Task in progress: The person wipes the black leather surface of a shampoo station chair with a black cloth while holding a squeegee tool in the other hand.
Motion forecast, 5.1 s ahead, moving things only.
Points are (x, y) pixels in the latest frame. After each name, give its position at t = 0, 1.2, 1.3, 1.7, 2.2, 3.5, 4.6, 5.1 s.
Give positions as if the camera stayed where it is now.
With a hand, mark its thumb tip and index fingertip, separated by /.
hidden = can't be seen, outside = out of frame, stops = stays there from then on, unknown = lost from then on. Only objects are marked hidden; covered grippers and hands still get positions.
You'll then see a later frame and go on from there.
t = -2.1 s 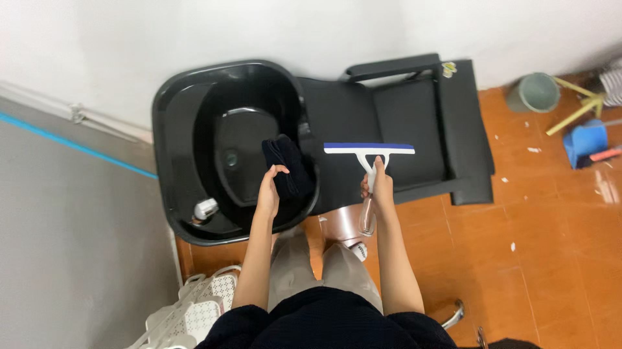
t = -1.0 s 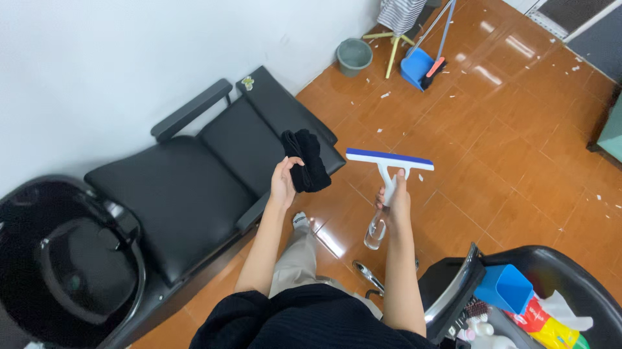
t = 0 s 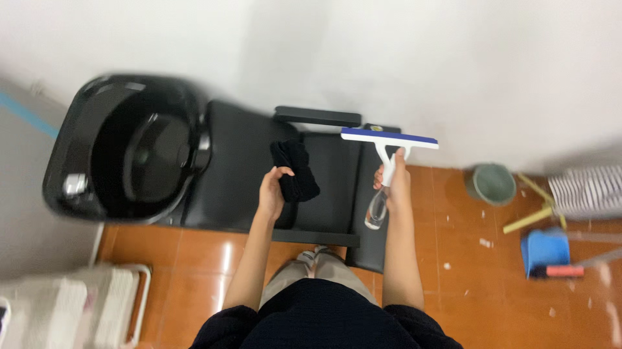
white and blue spray squeegee: (390, 167) (309, 171) (312, 175) (296, 175) (262, 175) (237, 150) (255, 90) (255, 89)
black cloth: (295, 171) (274, 241) (279, 246) (280, 260) (277, 265) (280, 199) (267, 162) (267, 166)
left hand: (274, 170)/(292, 177) (260, 261)/(278, 248) (265, 267)/(283, 253) (272, 282)/(285, 266) (273, 284)/(285, 269) (280, 216)/(287, 202) (264, 175)/(275, 165) (263, 179)/(275, 169)
right hand: (403, 149)/(383, 170) (301, 154)/(307, 179) (302, 157)/(311, 182) (283, 159)/(296, 181) (252, 160)/(264, 180) (226, 146)/(242, 155) (245, 79)/(255, 93) (245, 78)/(256, 94)

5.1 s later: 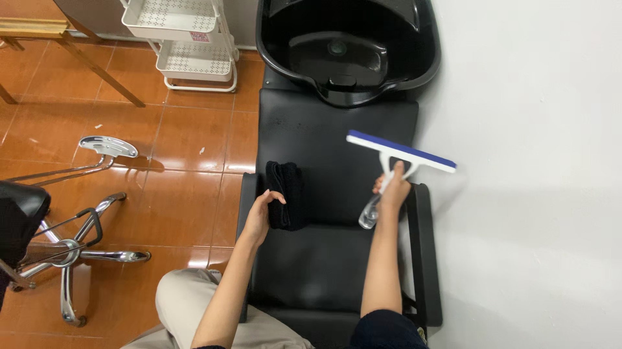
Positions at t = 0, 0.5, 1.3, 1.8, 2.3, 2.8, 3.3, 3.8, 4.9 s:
white and blue spray squeegee: (389, 176) (322, 171) (340, 173) (239, 177) (219, 184) (222, 154) (238, 151) (230, 153) (230, 155)
black cloth: (286, 195) (267, 195) (285, 187) (258, 177) (261, 185) (296, 168) (278, 111) (258, 95) (291, 134)
left hand: (267, 191)/(283, 206) (248, 192)/(265, 204) (288, 201)/(295, 198) (263, 203)/(260, 188) (247, 214)/(253, 202) (250, 165)/(251, 164) (257, 164)/(252, 174) stops
right hand: (401, 163)/(384, 178) (324, 159)/(315, 178) (341, 162)/(331, 173) (234, 182)/(242, 169) (274, 175)/(268, 163) (300, 156)/(301, 158) (268, 119)/(275, 95) (250, 107)/(257, 85) (282, 155)/(273, 132)

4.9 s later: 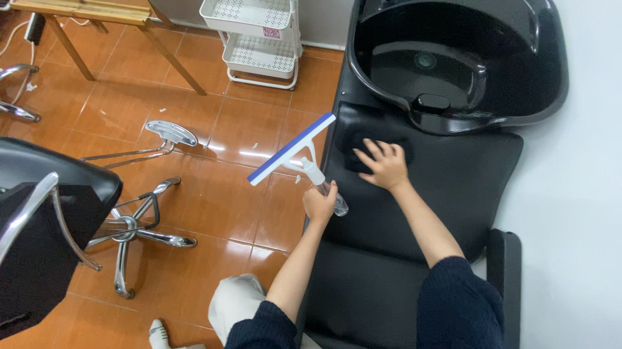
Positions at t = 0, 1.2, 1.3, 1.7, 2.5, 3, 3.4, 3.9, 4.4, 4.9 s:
white and blue spray squeegee: (310, 169) (310, 169) (309, 168) (309, 167) (312, 167) (317, 164) (316, 164) (333, 150) (346, 149) (350, 150)
black cloth: (377, 153) (380, 129) (397, 140) (403, 148) (339, 150) (370, 159) (461, 167) (491, 166) (514, 152) (489, 159)
left hand: (334, 182)/(328, 190) (334, 181)/(328, 191) (334, 181)/(328, 191) (334, 182)/(327, 191) (337, 183)/(331, 191) (337, 184)/(329, 191) (338, 183)/(327, 189) (358, 169)/(358, 170) (360, 175)/(355, 176) (359, 177)/(355, 178)
right hand: (362, 173)/(359, 149) (364, 133)/(383, 110) (377, 141)/(397, 118) (385, 153)/(401, 131) (328, 168)/(323, 144) (365, 184)/(351, 159) (437, 181)/(448, 158) (476, 162)/(506, 160) (496, 139)/(520, 134) (463, 155)/(481, 139)

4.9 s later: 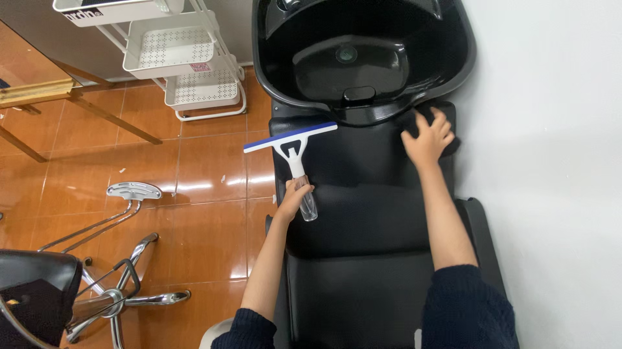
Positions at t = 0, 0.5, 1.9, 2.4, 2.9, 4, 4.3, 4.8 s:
white and blue spray squeegee: (294, 162) (294, 162) (284, 163) (247, 196) (256, 195) (274, 187) (267, 188) (260, 193)
black cloth: (429, 131) (371, 155) (412, 146) (324, 171) (255, 174) (431, 158) (449, 153) (346, 169)
left hand: (311, 186)/(309, 187) (311, 185)/(308, 185) (300, 186)/(300, 188) (275, 207)/(275, 206) (284, 209)/(281, 210) (292, 208)/(291, 207) (288, 204)/(284, 202) (285, 205)/(275, 196)
right hand: (405, 134)/(415, 114) (353, 160)/(364, 134) (397, 158)/(413, 136) (317, 190)/(308, 167) (251, 189)/(243, 180) (414, 168)/(419, 150) (434, 154)/(453, 145) (332, 178)/(340, 158)

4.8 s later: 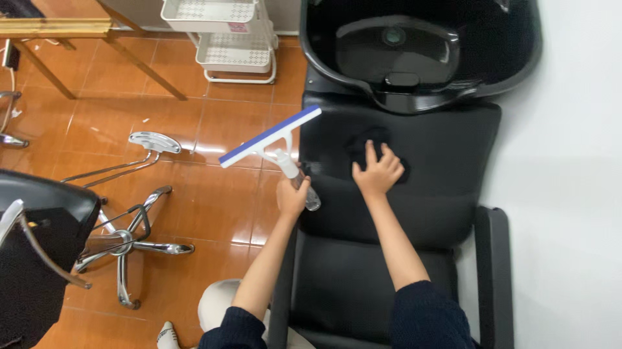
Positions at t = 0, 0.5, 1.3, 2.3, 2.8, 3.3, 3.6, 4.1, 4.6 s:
white and blue spray squeegee: (286, 162) (284, 163) (292, 161) (282, 162) (277, 165) (287, 164) (292, 160) (288, 161) (274, 177)
black cloth: (374, 154) (317, 126) (362, 148) (434, 151) (344, 162) (315, 152) (375, 160) (448, 159) (381, 167)
left hand: (308, 178)/(300, 168) (306, 177)/(293, 166) (314, 178)/(302, 165) (306, 172)/(300, 170) (303, 172)/(295, 166) (310, 174)/(295, 160) (313, 176)/(301, 158) (310, 178)/(301, 162) (299, 194)/(291, 177)
right hand: (359, 161)/(371, 142) (304, 133)/(311, 114) (351, 165)/(341, 142) (419, 166)/(431, 144) (332, 180)/(326, 157) (307, 170)/(296, 154) (363, 180)/(354, 158) (429, 163)/(446, 145) (376, 167)/(389, 154)

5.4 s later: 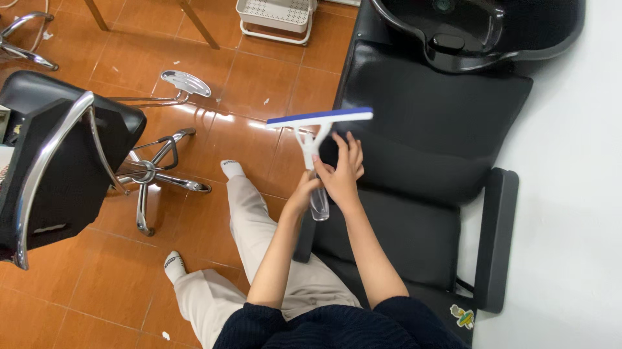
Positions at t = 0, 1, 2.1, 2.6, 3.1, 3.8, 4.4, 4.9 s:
white and blue spray squeegee: (311, 148) (382, 176) (463, 205) (474, 209) (352, 160) (346, 145) (339, 125) (340, 117)
black cloth: (332, 152) (321, 165) (334, 171) (350, 176) (353, 179) (357, 183) (458, 173) (488, 128)
left hand: (323, 182)/(332, 171) (302, 167)/(322, 165) (314, 170)/(335, 171) (342, 175)/(355, 177) (371, 212)/(368, 183) (357, 192)/(357, 176) (349, 151)/(342, 154) (351, 142)/(344, 144)
right hand: (313, 161)/(334, 138) (387, 160)/(375, 180) (476, 192)/(457, 203) (490, 196)/(469, 208) (354, 160)/(357, 152) (368, 164)/(363, 156) (449, 169)/(480, 164) (479, 131)/(502, 119)

